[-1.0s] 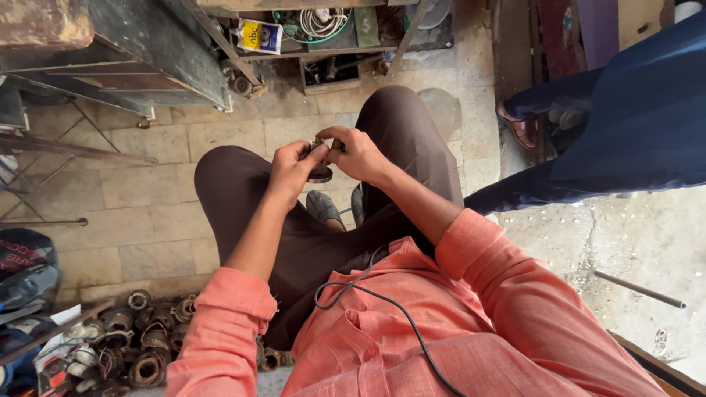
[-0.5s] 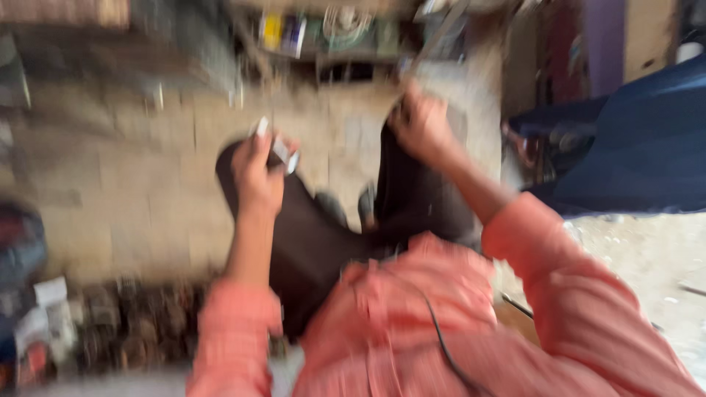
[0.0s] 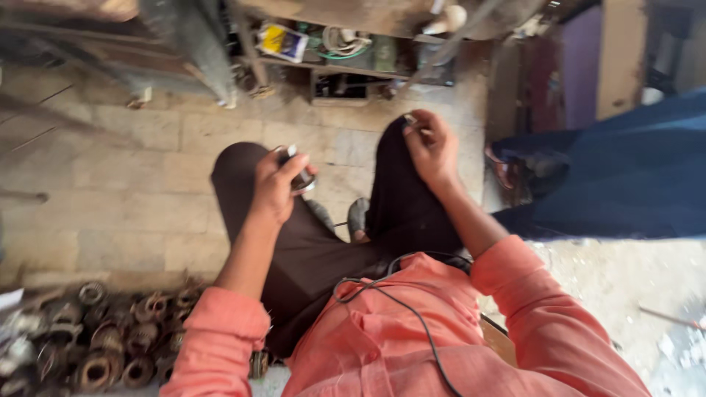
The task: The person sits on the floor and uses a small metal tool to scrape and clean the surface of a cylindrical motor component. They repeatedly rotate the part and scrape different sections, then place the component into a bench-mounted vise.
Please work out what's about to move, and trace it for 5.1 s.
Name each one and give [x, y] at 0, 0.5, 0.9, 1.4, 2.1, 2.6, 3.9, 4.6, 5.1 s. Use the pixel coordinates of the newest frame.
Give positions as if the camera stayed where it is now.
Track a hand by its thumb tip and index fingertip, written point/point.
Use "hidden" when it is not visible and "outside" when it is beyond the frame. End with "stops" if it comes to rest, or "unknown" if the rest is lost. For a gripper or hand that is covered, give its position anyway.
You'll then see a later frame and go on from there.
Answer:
cylindrical metal motor component: [297, 172] [302, 177] [310, 158] [307, 159] [292, 167] outside hidden hidden hidden
small brown metal ring: [416, 126] [402, 136] [385, 132] [323, 113] outside outside stops
left hand: [304, 157]/[302, 157] [316, 159]/[307, 164] [324, 150]/[320, 154] [313, 142]/[316, 144] [279, 141]/[277, 144] outside unknown
right hand: [410, 129]/[415, 114] [399, 139]/[402, 127] [380, 137]/[391, 129] [332, 111]/[328, 110] outside outside unknown

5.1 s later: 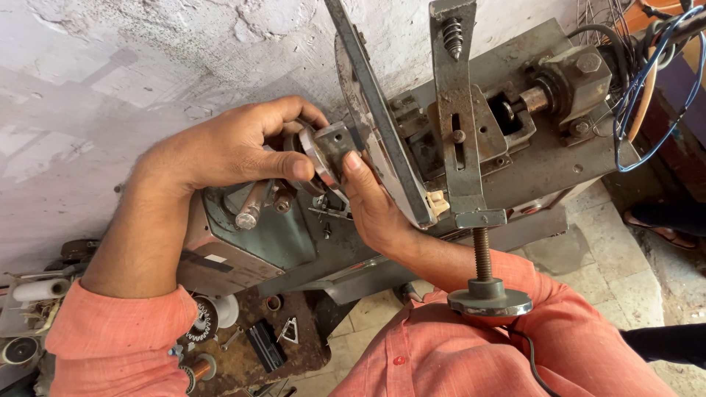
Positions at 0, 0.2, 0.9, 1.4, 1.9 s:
cylindrical metal motor component: [329, 151] [321, 155] [312, 118] [318, 116] [328, 116]
left hand: [314, 171]/[327, 128] [314, 165]/[324, 143] [309, 141]/[307, 156] [317, 125]/[318, 144] [333, 121]/[323, 132]
right hand: [355, 157]/[336, 144] [346, 160]/[331, 145] [334, 207]/[319, 193] [343, 202]/[319, 187] [362, 142]/[364, 126]

